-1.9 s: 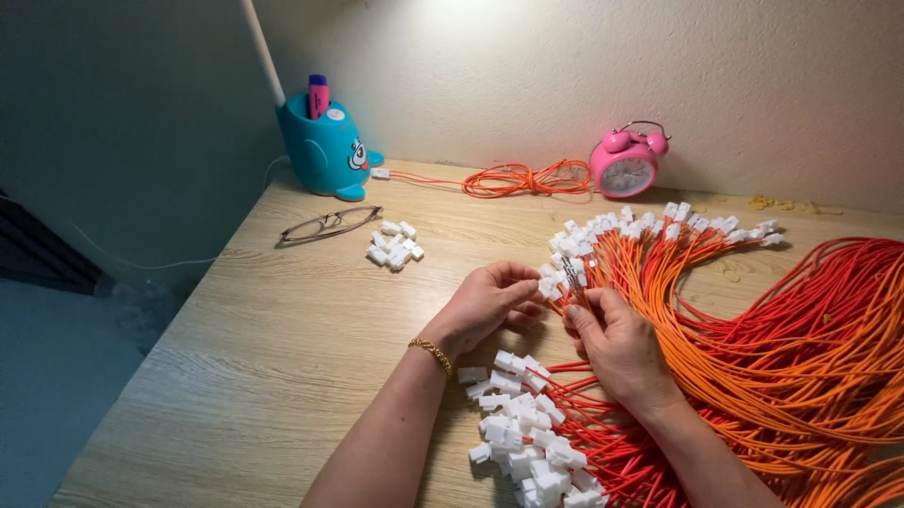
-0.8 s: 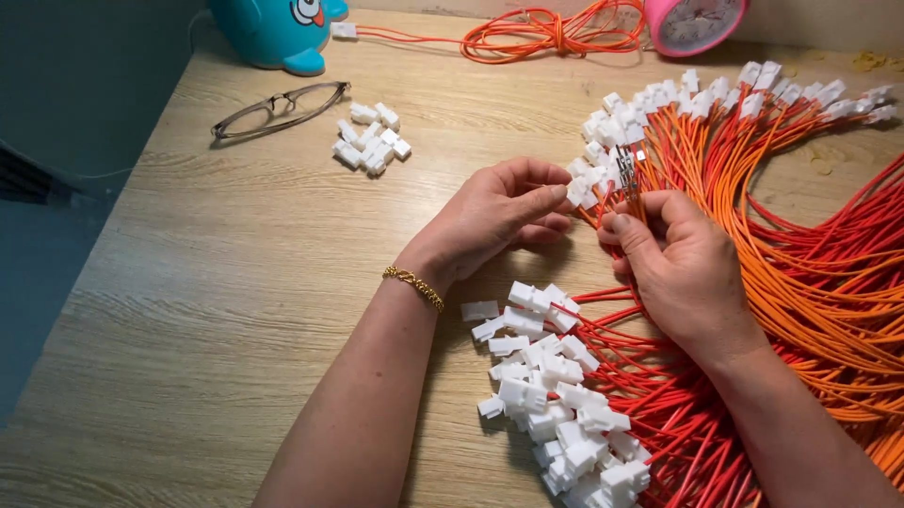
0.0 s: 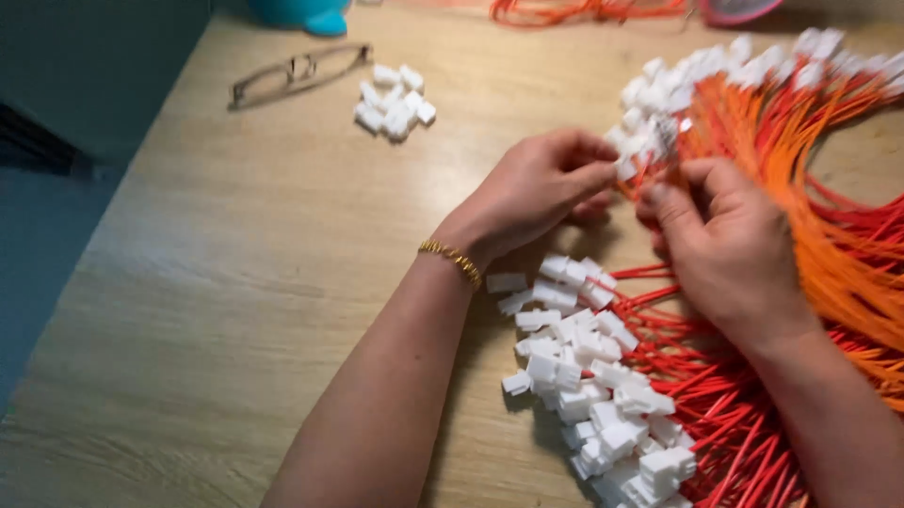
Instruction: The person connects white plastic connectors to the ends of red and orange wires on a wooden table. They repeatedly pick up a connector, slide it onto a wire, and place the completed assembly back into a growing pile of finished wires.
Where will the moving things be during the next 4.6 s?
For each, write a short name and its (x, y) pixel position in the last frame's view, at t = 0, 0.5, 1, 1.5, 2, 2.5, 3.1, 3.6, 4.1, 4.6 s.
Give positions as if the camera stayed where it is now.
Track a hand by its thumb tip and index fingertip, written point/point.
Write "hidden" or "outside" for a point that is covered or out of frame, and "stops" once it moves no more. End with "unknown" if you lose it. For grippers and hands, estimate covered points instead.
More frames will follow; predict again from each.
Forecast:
bunch of orange wires with metal tips: (672, 162) (664, 174) (660, 175) (655, 190) (645, 178) (651, 177) (646, 174) (647, 171) (662, 170) (642, 177)
red wire with white connector: hidden hidden hidden hidden hidden hidden hidden (616, 260) (581, 193) (604, 178)
left hand: (628, 178)/(625, 163) (614, 180)/(607, 168) (609, 191)/(607, 180) (608, 200)/(610, 190) (601, 241)/(579, 234) (619, 284)/(585, 287) (624, 301)/(579, 287) (612, 261)/(590, 258) (601, 183)/(586, 172) (628, 179)/(618, 170)
right hand: (656, 185)/(651, 182) (651, 196)/(651, 196) (651, 205)/(644, 204) (648, 216)/(644, 213) (644, 198)/(638, 196) (651, 192)/(644, 190) (650, 192)/(644, 190) (647, 194)/(641, 192) (653, 193)/(641, 193) (639, 200)/(633, 200)

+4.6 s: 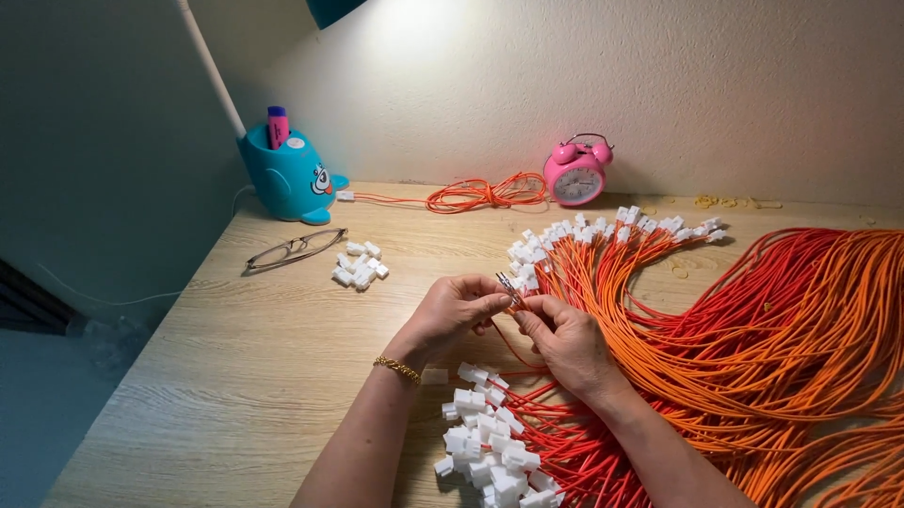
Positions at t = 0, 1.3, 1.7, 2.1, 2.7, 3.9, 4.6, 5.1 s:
bunch of orange wires with metal tips: (516, 298) (539, 297) (540, 289) (549, 283) (548, 291) stops
red wire with white connector: (497, 301) (507, 284) (483, 295) (485, 282) (490, 283) (507, 289) stops
left hand: (511, 300)/(507, 295) (511, 298)/(509, 299) (491, 303)/(499, 278) (488, 282)/(490, 266) (481, 275)/(491, 267) (494, 284)/(502, 272) (505, 290)/(510, 275) (512, 295)/(514, 275)
right hand: (515, 313)/(515, 313) (522, 311)/(523, 310) (530, 305)/(528, 310) (539, 294)/(536, 304) (534, 309)/(537, 312) (534, 313)/(537, 323) stops

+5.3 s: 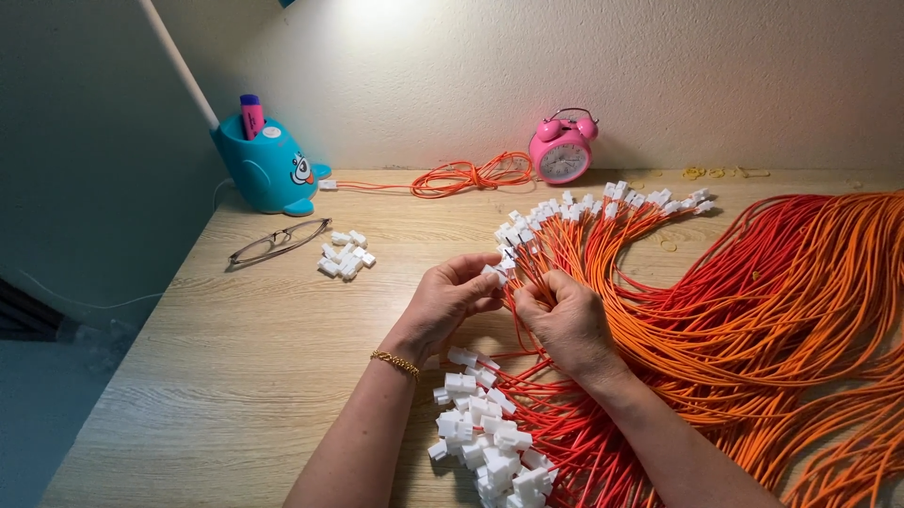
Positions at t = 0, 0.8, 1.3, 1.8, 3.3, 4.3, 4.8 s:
bunch of orange wires with metal tips: (534, 278) (538, 274) (540, 273) (539, 273) (533, 275) (510, 286) (506, 290)
left hand: (499, 276)/(501, 257) (498, 271)/(499, 255) (499, 275)/(501, 253) (495, 270)/(499, 259) (500, 277)/(508, 265) (486, 274)/(485, 261) (495, 274)/(493, 274)
right hand: (520, 296)/(525, 302) (521, 294)/(526, 301) (524, 292)/(528, 299) (523, 293)/(532, 301) (524, 295)/(530, 302) (504, 300)/(501, 300) (501, 306)/(499, 305)

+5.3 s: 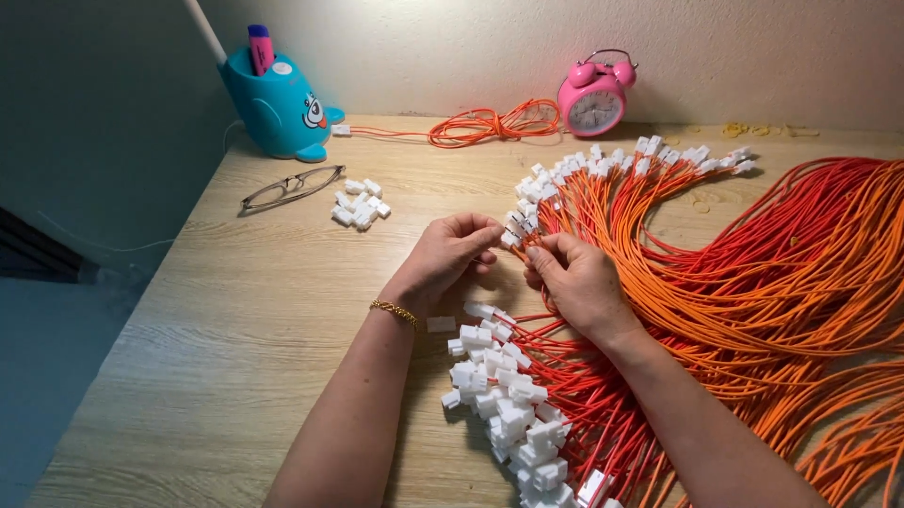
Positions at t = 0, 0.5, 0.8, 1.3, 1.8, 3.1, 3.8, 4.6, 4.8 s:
red wire with white connector: hidden hidden hidden hidden hidden (522, 371) (525, 362) (473, 307) (440, 298)

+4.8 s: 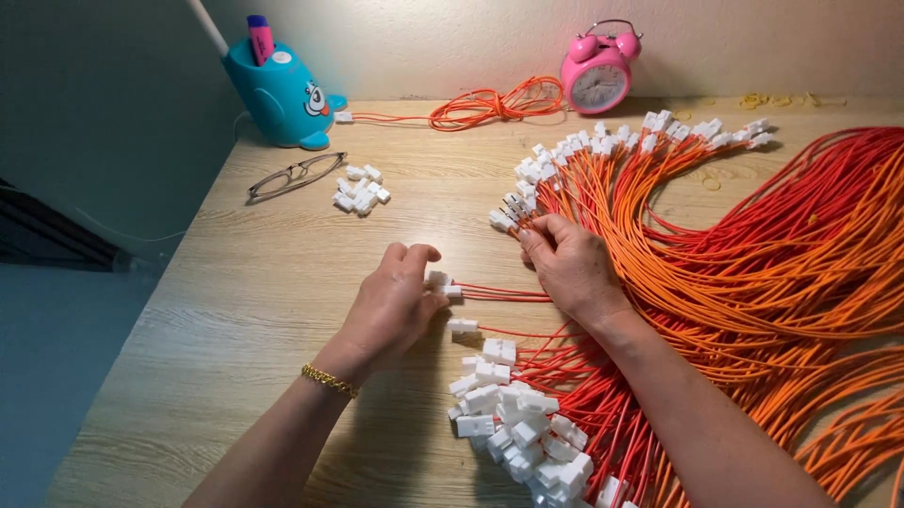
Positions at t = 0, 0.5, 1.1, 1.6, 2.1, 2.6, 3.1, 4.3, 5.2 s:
red wire with white connector: (436, 279) (443, 274) (496, 220) (485, 218) (487, 216) (486, 215) (491, 216) (503, 222) (510, 226)
red wire with white connector: (451, 292) (444, 288) (477, 243) (463, 249) (460, 251) (458, 250) (458, 252) (465, 258) (472, 266)
left hand: (446, 303)/(438, 261) (446, 288)/(448, 262) (487, 212)/(489, 198) (481, 213)/(485, 198) (482, 213)/(486, 198) (481, 211)/(484, 198) (483, 210)/(486, 199) (497, 214)/(500, 206) (503, 219)/(507, 209)

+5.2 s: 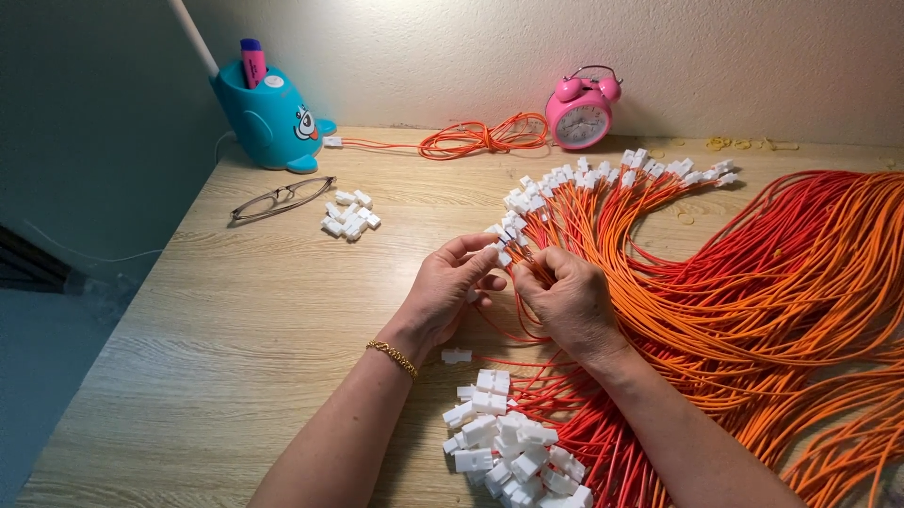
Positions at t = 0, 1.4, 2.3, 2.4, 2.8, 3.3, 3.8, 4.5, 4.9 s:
bunch of orange wires with metal tips: (527, 257) (518, 251) (527, 250) (528, 250) (527, 251) (494, 276) (506, 265) (523, 255) (531, 254)
red wire with white connector: (501, 255) (503, 236) (503, 236) (503, 236) (503, 236) hidden hidden hidden hidden
red wire with white connector: (472, 296) (478, 283) (480, 274) (481, 274) (480, 276) (461, 267) (482, 244) stops
left hand: (495, 248)/(498, 238) (494, 241)/(495, 236) (486, 235)/(494, 229) (486, 236)/(493, 230) (491, 239)/(494, 236) (440, 214)/(466, 211) (452, 217)/(472, 215) (476, 230)/(483, 230) (474, 230)/(483, 231)
right hand: (520, 272)/(523, 277) (519, 261)/(515, 263) (520, 262)/(522, 264) (521, 262)/(522, 265) (522, 262)/(521, 271) (495, 282)/(496, 301) (502, 276)/(503, 295) (518, 266)/(524, 286) (523, 264)/(533, 283)

